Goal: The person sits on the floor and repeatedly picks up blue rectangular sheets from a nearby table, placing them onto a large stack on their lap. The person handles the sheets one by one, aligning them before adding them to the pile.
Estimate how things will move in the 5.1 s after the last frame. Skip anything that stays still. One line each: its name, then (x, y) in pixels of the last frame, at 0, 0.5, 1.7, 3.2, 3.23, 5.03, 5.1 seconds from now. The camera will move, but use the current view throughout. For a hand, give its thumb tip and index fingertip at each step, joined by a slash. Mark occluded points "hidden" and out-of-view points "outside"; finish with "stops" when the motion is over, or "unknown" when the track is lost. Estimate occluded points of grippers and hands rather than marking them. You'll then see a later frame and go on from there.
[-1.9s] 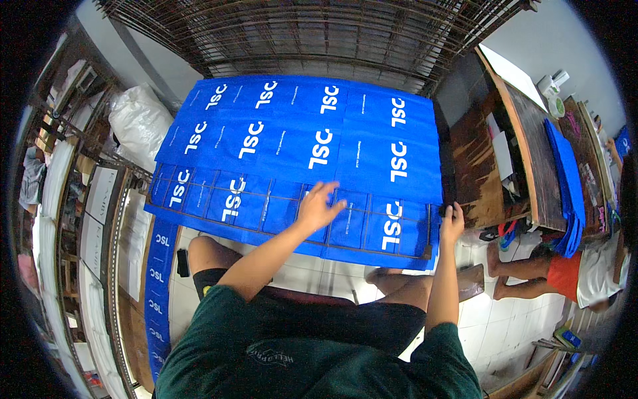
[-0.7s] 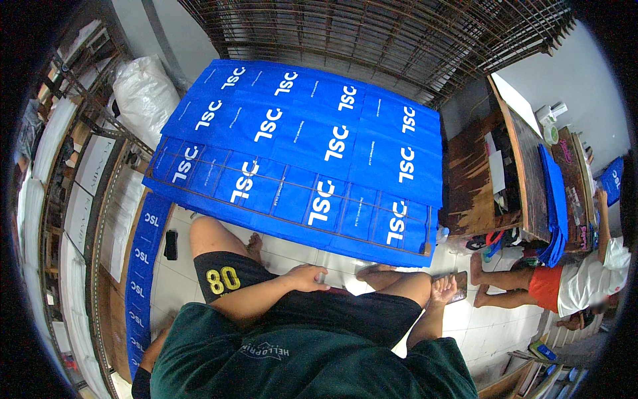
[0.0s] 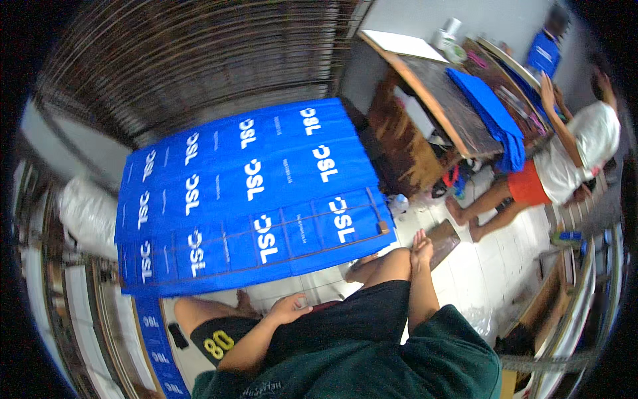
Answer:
blue printed tote bag: hidden hidden (487, 115) (144, 265) stops
left hand: (312, 310)/(304, 296) (306, 313)/(298, 300) (356, 283)/(359, 263) (150, 289)/(138, 297) stops
right hand: (427, 238)/(421, 232) (438, 226)/(437, 228) (501, 131)/(502, 121) (205, 258)/(213, 245) (206, 258)/(214, 244) (212, 261)/(217, 248) (212, 262)/(217, 249)

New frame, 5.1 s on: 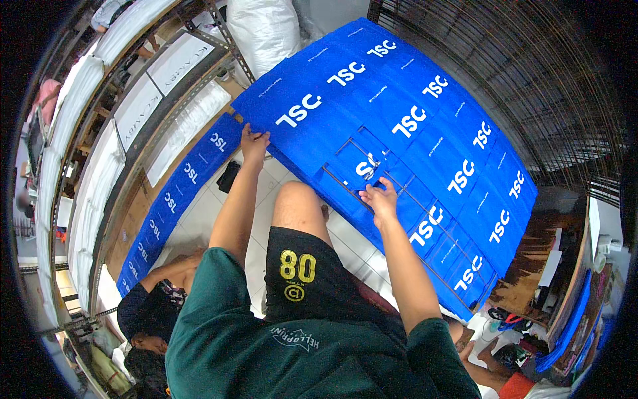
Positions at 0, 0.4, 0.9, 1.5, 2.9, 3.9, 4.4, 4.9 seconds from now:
blue printed tote bag: hidden hidden hidden hidden hidden hidden (580, 331) (568, 317)
left hand: (270, 134)/(249, 125) (254, 157)/(243, 154) (226, 208)/(226, 211) (244, 159)/(242, 160) (386, 314)/(388, 300) (375, 309)/(375, 293) (377, 301)/(376, 288) (385, 292)/(383, 282)
right hand: (368, 186)/(379, 179) (404, 224)/(409, 216) (413, 297)/(417, 291) (397, 289)/(403, 282) (403, 297)/(406, 290) (398, 306)/(401, 300) (562, 353)/(565, 338) (554, 343)/(556, 340)

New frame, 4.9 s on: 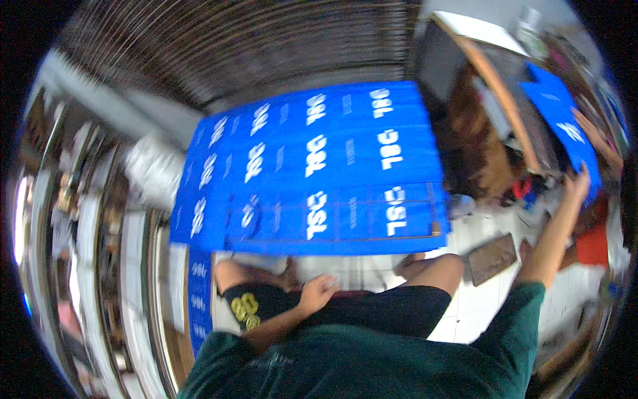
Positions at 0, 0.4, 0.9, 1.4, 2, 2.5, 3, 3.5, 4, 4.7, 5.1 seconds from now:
blue printed tote bag: (564, 125) (528, 142) (311, 214) (210, 208) (242, 220) (246, 218) (248, 217) (248, 217) (240, 218) stops
left hand: (337, 287)/(332, 280) (387, 299)/(395, 279) (234, 245)/(252, 236) (205, 235)/(194, 226) (237, 246)/(214, 249) (237, 247)/(213, 250) (237, 248)/(210, 250) (238, 248)/(210, 249) (230, 253)/(205, 247) (280, 266)/(271, 251) (330, 284)/(323, 278)
right hand: (579, 160)/(579, 155) (562, 189)/(569, 176) (290, 226)/(328, 152) (283, 209)/(282, 205) (315, 220)/(316, 215) (321, 222)/(330, 216) (323, 228)/(340, 218) (326, 225)/(344, 219) (344, 249)/(350, 240) (344, 291)/(349, 286) (346, 290)/(352, 286)

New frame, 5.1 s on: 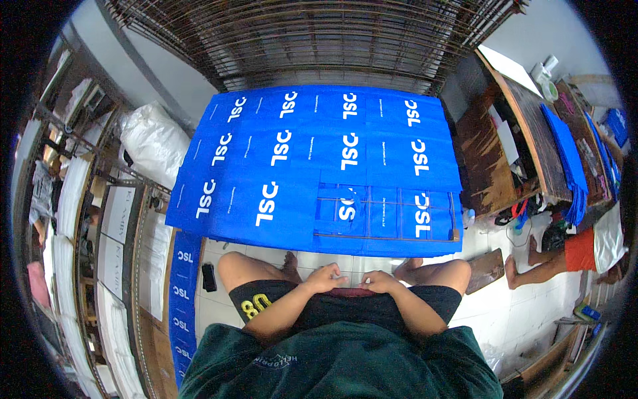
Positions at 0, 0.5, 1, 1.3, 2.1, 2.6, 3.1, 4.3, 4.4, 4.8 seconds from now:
left hand: (346, 282)/(337, 276) (349, 286)/(338, 280) (350, 288)/(339, 280) (350, 286)/(340, 279) (351, 286)/(340, 278) (352, 286)/(342, 279) (357, 282)/(347, 274) (375, 277)/(367, 270) stops
right hand: (360, 288)/(363, 285) (361, 285)/(363, 284) (360, 286)/(362, 283) (360, 286)/(362, 284) (361, 287)/(363, 283) (361, 287)/(364, 284) (369, 283)/(369, 284) (380, 276)/(378, 269) stops

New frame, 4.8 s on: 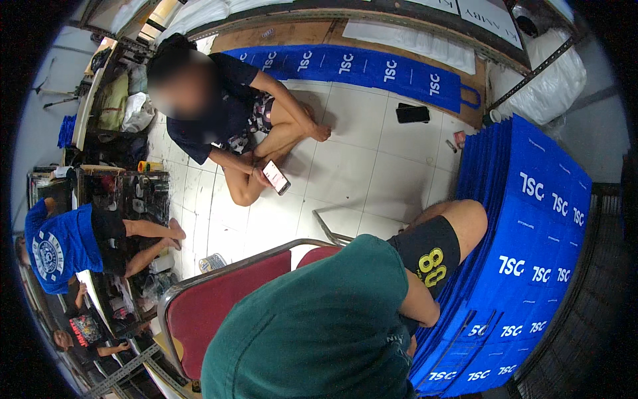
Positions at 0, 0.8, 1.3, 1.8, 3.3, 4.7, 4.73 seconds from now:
left hand: (415, 340)/(421, 330) (418, 344)/(424, 334) (417, 343)/(423, 333) (416, 341)/(422, 331) (403, 314)/(409, 305) (397, 359)/(402, 353) (395, 365)/(401, 359)
right hand: (404, 330)/(411, 324) (406, 333)/(413, 326) (412, 335)/(415, 328) (413, 334)/(415, 322) (402, 324)/(408, 320) outside outside

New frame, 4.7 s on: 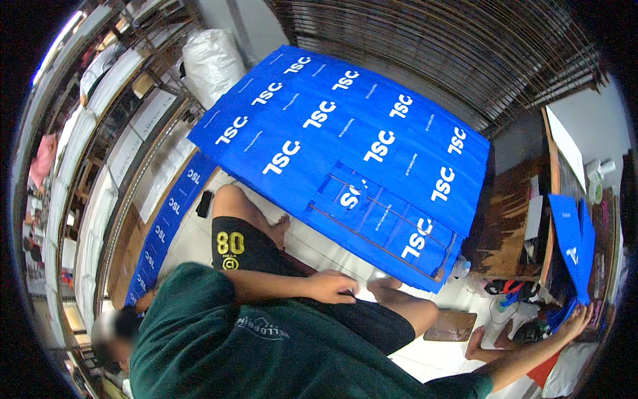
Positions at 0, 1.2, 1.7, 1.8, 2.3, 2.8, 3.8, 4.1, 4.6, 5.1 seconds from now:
blue printed tote bag: (571, 249) (356, 187) (348, 197) stops
blue printed tote bag: hidden hidden hidden hidden hidden hidden hidden (603, 280) (581, 272) (502, 319)
left hand: (353, 302)/(357, 293) (302, 184)/(299, 177) (295, 193)/(295, 180) (294, 192)/(295, 180) (294, 192)/(294, 181) (292, 197)/(292, 186) (286, 226)/(289, 214) (290, 242)/(293, 230) (311, 251)/(315, 239) (380, 256)/(406, 298)
right hand: (585, 309)/(590, 306) (418, 254)/(436, 228) (383, 259)/(401, 239) (384, 258)/(400, 239) (382, 256)/(400, 241) (390, 255)/(416, 248) (556, 296)/(558, 292) (582, 322)/(573, 308) (574, 308)/(574, 298) (572, 331)/(581, 316)

